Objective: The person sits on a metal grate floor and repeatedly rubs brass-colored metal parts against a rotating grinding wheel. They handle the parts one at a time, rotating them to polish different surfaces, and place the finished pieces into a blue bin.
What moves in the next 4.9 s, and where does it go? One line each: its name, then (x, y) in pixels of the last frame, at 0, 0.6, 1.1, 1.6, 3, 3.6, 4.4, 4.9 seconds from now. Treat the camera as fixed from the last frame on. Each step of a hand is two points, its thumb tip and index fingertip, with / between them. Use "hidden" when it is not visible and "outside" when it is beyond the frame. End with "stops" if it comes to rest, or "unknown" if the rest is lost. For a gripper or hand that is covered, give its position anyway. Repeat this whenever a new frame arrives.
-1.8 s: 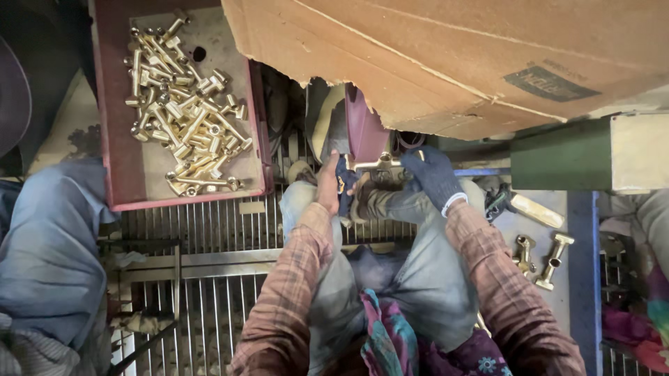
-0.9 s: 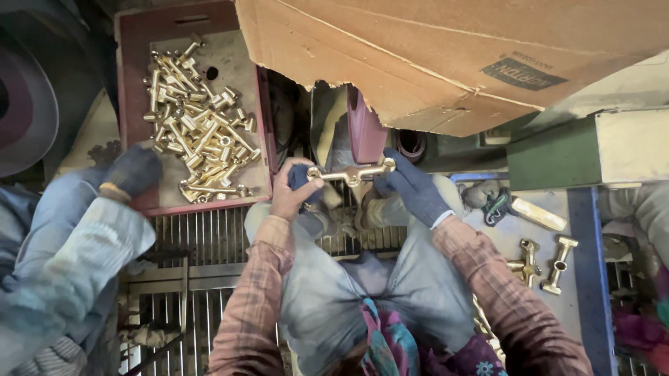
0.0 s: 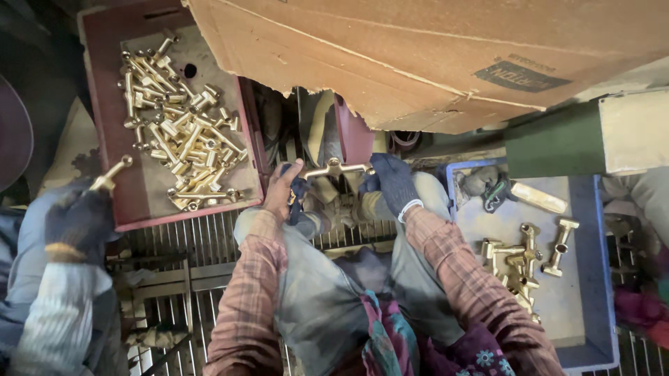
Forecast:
brass T-shaped pipe fitting: (333, 168) (337, 191) (335, 174) (357, 193) (373, 169) (378, 174) (372, 170) (339, 183)
left hand: (299, 163)/(296, 171) (304, 200)/(295, 186) (301, 173)/(303, 164) (304, 193)/(312, 192) (332, 164)/(344, 174) (325, 163)/(331, 168) (331, 166)/(336, 167) (305, 191)/(297, 180)
right hand: (373, 160)/(368, 163) (381, 190)/(373, 174) (373, 166)/(367, 167) (387, 188)/(385, 183) (391, 156)/(400, 167) (401, 173)/(404, 160) (396, 160)/(399, 174) (379, 180)/(367, 164)

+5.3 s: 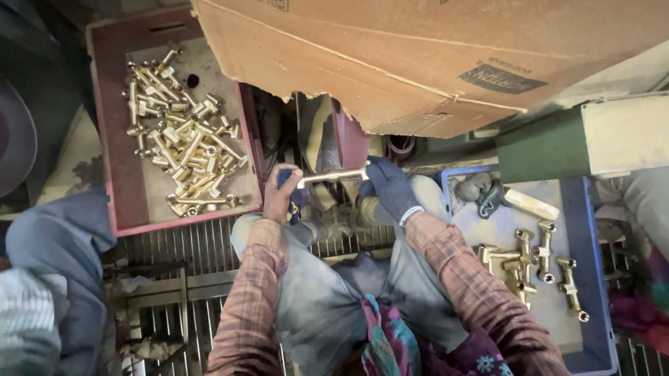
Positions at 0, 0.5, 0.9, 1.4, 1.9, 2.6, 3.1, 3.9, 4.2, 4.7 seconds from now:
brass T-shaped pipe fitting: (334, 175) (334, 175) (335, 191) (335, 177) (260, 169) hidden hidden hidden hidden hidden
brass T-shaped pipe fitting: hidden hidden hidden hidden hidden hidden hidden (381, 204) (376, 185) (376, 177)
left hand: (300, 172)/(296, 170) (297, 161)/(300, 177) (300, 199)/(294, 186) (301, 171)/(307, 173) (255, 155)/(231, 139) outside outside (329, 192)/(339, 193) (327, 177)/(333, 181) (327, 167)/(325, 166)
right hand: (370, 168)/(364, 162) (373, 162)/(365, 173) (379, 189)/(371, 174) (370, 162)/(369, 174) (409, 215)/(398, 214) (460, 297)/(464, 292) (483, 291)/(488, 284) (406, 198)/(407, 190) (400, 187)/(403, 170) (394, 176)/(398, 164)

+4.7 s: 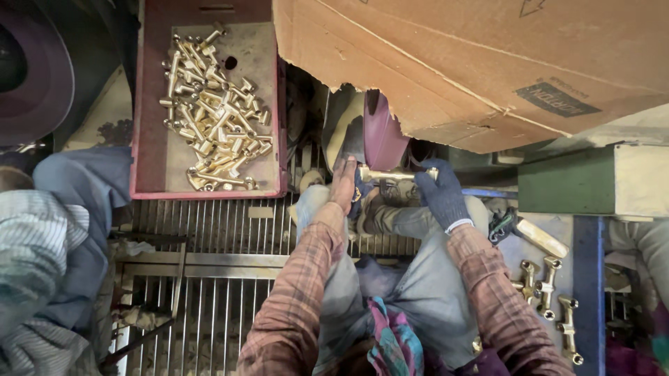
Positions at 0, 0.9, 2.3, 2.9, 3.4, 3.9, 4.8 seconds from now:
brass T-shaped pipe fitting: (397, 175) (394, 173) (400, 172) (397, 169) (376, 191) (362, 166) (361, 160)
left hand: (350, 158)/(346, 159) (356, 162)/(360, 165) (355, 155)/(360, 155) (355, 155)/(364, 166) (337, 183)/(335, 176) (324, 153)/(325, 156) (321, 154)/(322, 153)
right hand: (418, 176)/(424, 166) (419, 165)/(421, 176) (422, 172)/(426, 164) (418, 160)/(409, 160) (418, 201)/(414, 180) (398, 168)/(398, 154) (401, 154)/(394, 153)

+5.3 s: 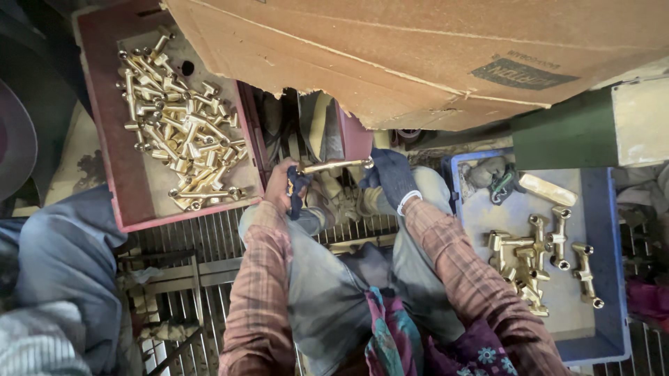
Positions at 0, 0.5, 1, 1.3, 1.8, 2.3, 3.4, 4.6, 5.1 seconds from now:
brass T-shaped pipe fitting: (334, 165) (341, 192) (337, 175) (337, 174) (369, 201) (375, 180) (376, 168) (378, 174) (375, 165)
left hand: (294, 162)/(299, 170) (300, 194)/(297, 188) (298, 170)/(304, 162) (299, 174)/(306, 170) (302, 202)/(309, 195) (321, 168)/(327, 160) (329, 164)/(336, 163) (324, 165)/(332, 168) (327, 160)/(337, 165)
right hand: (373, 152)/(368, 164) (389, 193)/(381, 177) (376, 164)/(368, 161) (373, 151)/(372, 170) (396, 200)/(397, 192) (400, 183)/(403, 169) (394, 159)/(394, 165) (401, 174)/(404, 158) (393, 156)/(390, 167)

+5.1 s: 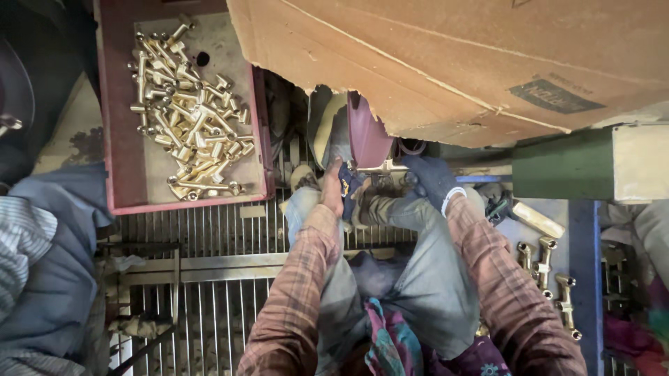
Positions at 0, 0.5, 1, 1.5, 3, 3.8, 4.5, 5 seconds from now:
brass T-shaped pipe fitting: (387, 167) (374, 198) (352, 182) (346, 176) (342, 175) (350, 166) (365, 226) (397, 246)
left hand: (337, 158)/(347, 164) (333, 200)/(329, 190) (311, 173)/(312, 171) (307, 162)/(309, 166) (302, 166)/(306, 172) (311, 152)/(320, 153) (312, 231)/(322, 220) (313, 254)/(293, 236)
right hand: (407, 159)/(402, 169) (413, 202)/(403, 187) (393, 187)/(390, 172) (383, 175)/(379, 162) (388, 167)/(379, 179) (391, 162)/(382, 162) (420, 205)/(411, 202) (391, 281)/(387, 265)

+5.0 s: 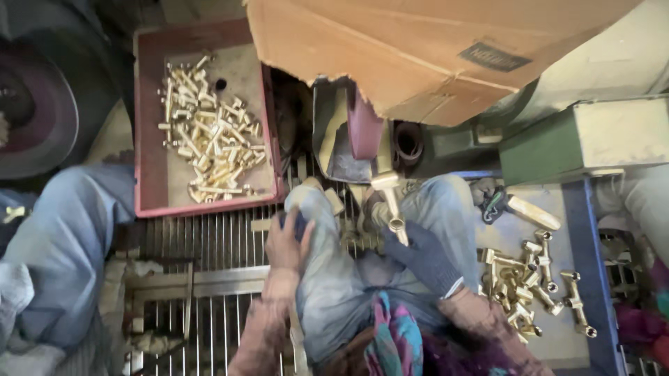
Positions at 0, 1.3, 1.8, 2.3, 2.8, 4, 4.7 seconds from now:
brass T-shaped pipe fitting: (394, 214) (382, 149) (395, 159) (384, 152) (361, 166) (342, 154) (355, 154)
left hand: (316, 227)/(297, 210) (344, 147)/(347, 154) (342, 156)/(347, 159) (342, 145)/(352, 156) (324, 171)/(319, 158) (310, 144)/(313, 158) (320, 149)/(325, 146)
right hand: (388, 246)/(386, 234) (398, 137)/(402, 148) (415, 157)/(418, 145) (398, 143)/(399, 151) (405, 165)/(395, 152) (382, 142)/(376, 159) (392, 145)/(385, 150)

